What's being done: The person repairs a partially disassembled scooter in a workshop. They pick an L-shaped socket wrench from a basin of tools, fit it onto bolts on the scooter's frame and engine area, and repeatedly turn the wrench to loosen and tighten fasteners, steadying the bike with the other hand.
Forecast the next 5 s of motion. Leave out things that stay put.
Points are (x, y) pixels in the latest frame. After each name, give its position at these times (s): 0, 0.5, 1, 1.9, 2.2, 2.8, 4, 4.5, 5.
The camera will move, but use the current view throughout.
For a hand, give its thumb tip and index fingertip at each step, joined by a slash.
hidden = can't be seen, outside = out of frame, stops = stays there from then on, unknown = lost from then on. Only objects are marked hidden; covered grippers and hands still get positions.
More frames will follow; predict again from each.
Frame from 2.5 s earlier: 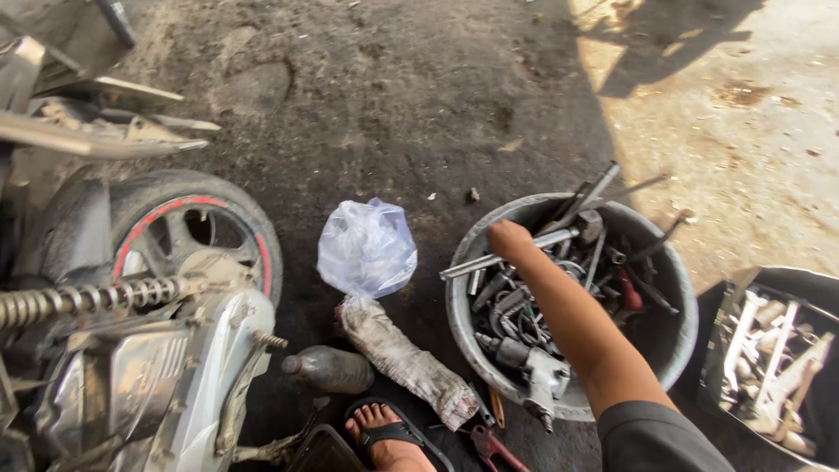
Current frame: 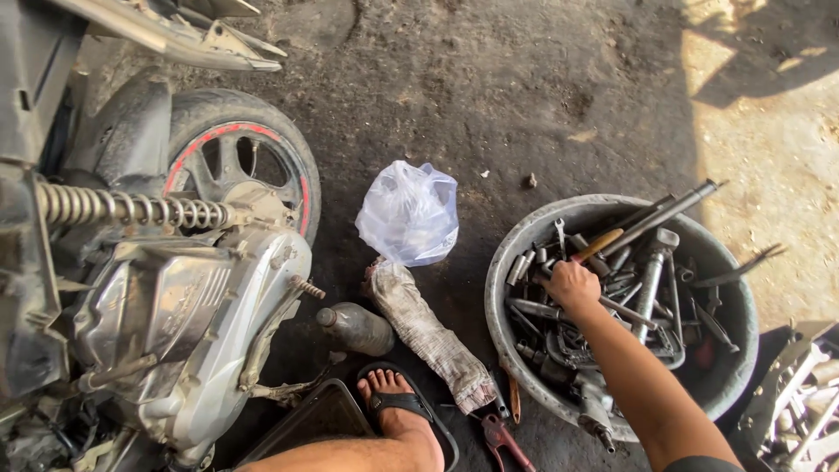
L-shaped steel socket wrench: (624, 311) (562, 306) (493, 262) outside outside outside outside outside outside
deep steel socket: hidden hidden (435, 253) outside outside outside outside hidden hidden
right hand: (547, 281)/(560, 282) (523, 282)/(530, 283) (468, 267)/(444, 239) outside outside outside outside outside outside

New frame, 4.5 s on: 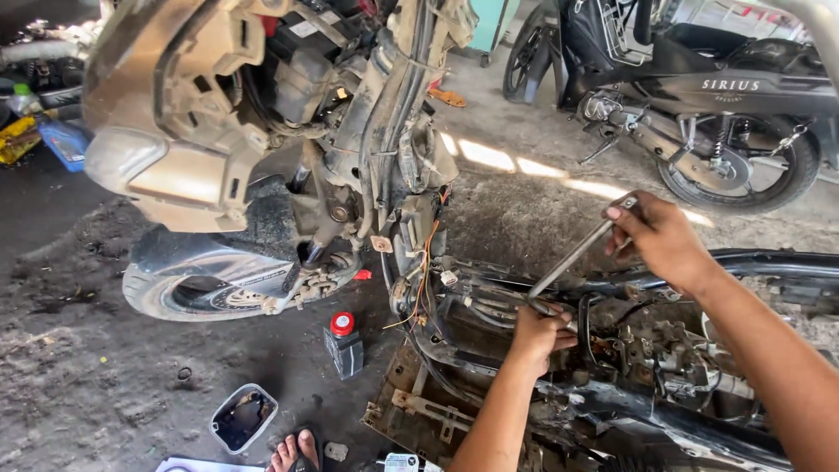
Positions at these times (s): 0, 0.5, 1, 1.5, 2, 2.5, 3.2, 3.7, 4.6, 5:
L-shaped steel socket wrench: (577, 252) (574, 256) (588, 289) (544, 358) (569, 255) (571, 252) (551, 321) (574, 247) (547, 352) (573, 266)
right hand: (610, 211)/(611, 223) (607, 212)/(608, 223) (614, 279)/(619, 273) (552, 429)/(547, 413) (603, 207)/(598, 215) (601, 201)/(598, 207) (576, 338)/(573, 323) (611, 197)/(602, 195) (573, 413)/(555, 397) (603, 240)/(598, 235)

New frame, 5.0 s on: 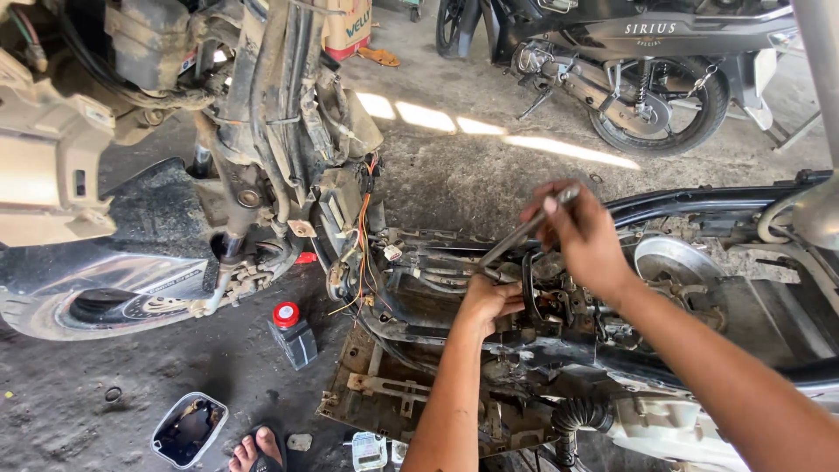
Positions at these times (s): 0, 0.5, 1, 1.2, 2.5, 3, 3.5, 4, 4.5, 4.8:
L-shaped steel socket wrench: (519, 233) (510, 212) (533, 268) (502, 323) (576, 223) (534, 246) (529, 255) (492, 347) (522, 270) (511, 244)
deep steel socket: hidden hidden hidden hidden (518, 289) (498, 310) (503, 317) (501, 314) stops
left hand: (517, 282)/(517, 279) (523, 284)/(521, 286) (520, 292)/(517, 289) (517, 290)/(512, 283) (502, 352)/(495, 376) (507, 317)/(508, 302) (518, 323)/(523, 317) (515, 321)/(516, 313) (506, 318)/(510, 317) (526, 321)/(513, 319)
right hand: (544, 204)/(539, 200) (535, 161)/(528, 164) (555, 270)/(551, 262) (532, 370)/(513, 357) (647, 190)/(632, 201) (574, 202)/(568, 210) (559, 206)/(550, 211) (501, 416)/(496, 405) (540, 241)/(534, 236) (526, 209)/(527, 196)

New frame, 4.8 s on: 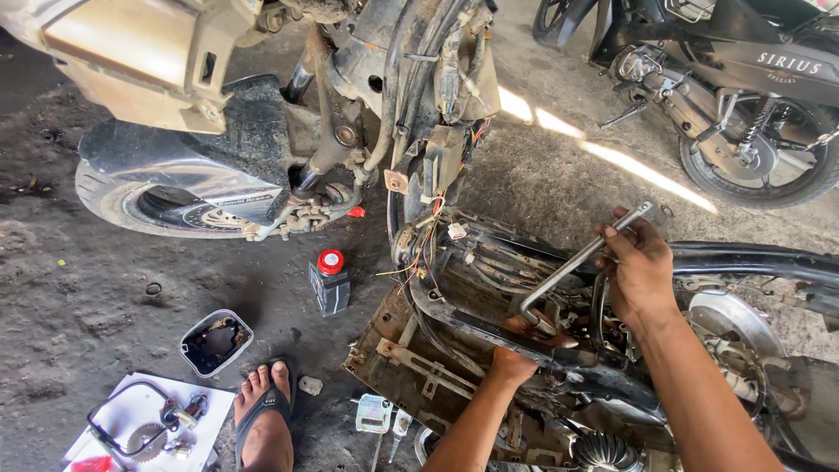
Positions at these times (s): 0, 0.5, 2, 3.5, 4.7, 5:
L-shaped steel socket wrench: (577, 260) (578, 308) (578, 292) (590, 275) (582, 299) (541, 354)
deep steel socket: (541, 323) (548, 329) hidden (550, 325) (548, 323) (557, 315)
right hand: (610, 228)/(614, 214) (611, 303)/(605, 302) (619, 273)/(612, 262) (649, 253)/(641, 245) (623, 303)/(616, 299) (576, 437)/(560, 432)

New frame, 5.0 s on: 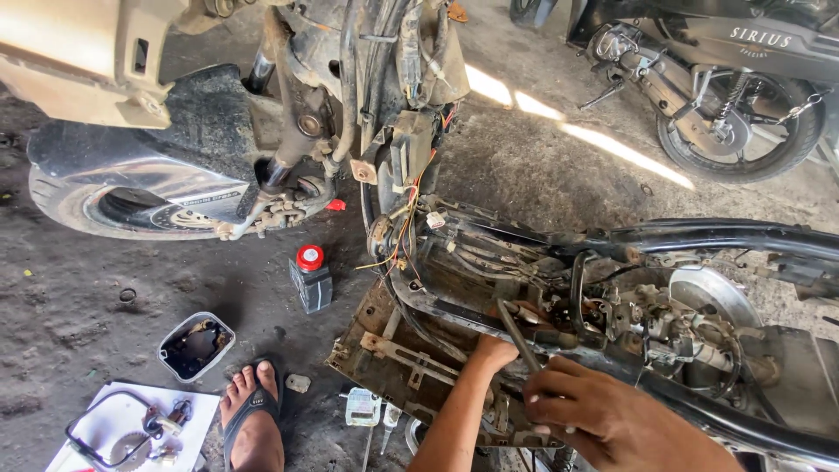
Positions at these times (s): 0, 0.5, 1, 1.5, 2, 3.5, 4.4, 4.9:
L-shaped steel socket wrench: (520, 345) (596, 249) (601, 255) (523, 331) (516, 312) (566, 278) (541, 280) (566, 263)
deep steel socket: (535, 305) (549, 290) (556, 288) (555, 290) (537, 276) (535, 290) stops
left hand: (537, 331)/(536, 320) (556, 305)/(556, 290) (564, 307)/(566, 296) (572, 310)/(575, 300) (547, 286)/(550, 279) (547, 305)/(542, 295) (544, 305)/(540, 297) (536, 296)/(535, 287)
right hand: (551, 428)/(534, 424) (663, 224)/(655, 223) (661, 259)/(657, 247) (526, 435)/(514, 413) (540, 358)/(528, 350) (633, 286)/(630, 276) (617, 297)/(615, 286) (618, 255)/(616, 244)

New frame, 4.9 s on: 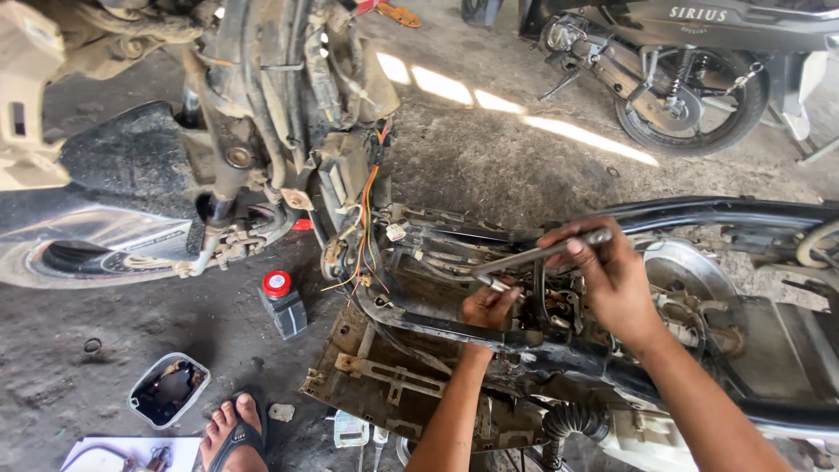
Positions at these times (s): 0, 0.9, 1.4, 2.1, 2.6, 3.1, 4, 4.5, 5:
L-shaped steel socket wrench: (531, 256) (479, 329) (529, 257) (474, 331) (531, 242) (481, 322) (544, 251) (538, 275) (474, 352)
deep steel socket: (502, 287) (499, 293) (498, 290) (489, 294) (503, 287) (502, 288) (515, 307) stops
left hand: (511, 291)/(510, 282) (519, 298)/(514, 287) (521, 291)/(512, 289) (509, 292)/(500, 288) (527, 295)/(506, 293) (520, 295)/(500, 299) (524, 322)/(525, 306) stops
right hand: (571, 243)/(568, 233) (486, 406)/(477, 396) (562, 240)/(565, 226) (482, 388)/(472, 380) (569, 217)/(561, 212) (496, 371)/(485, 367) (593, 215)/(588, 215) (589, 265)/(588, 256) (482, 449)/(469, 431)

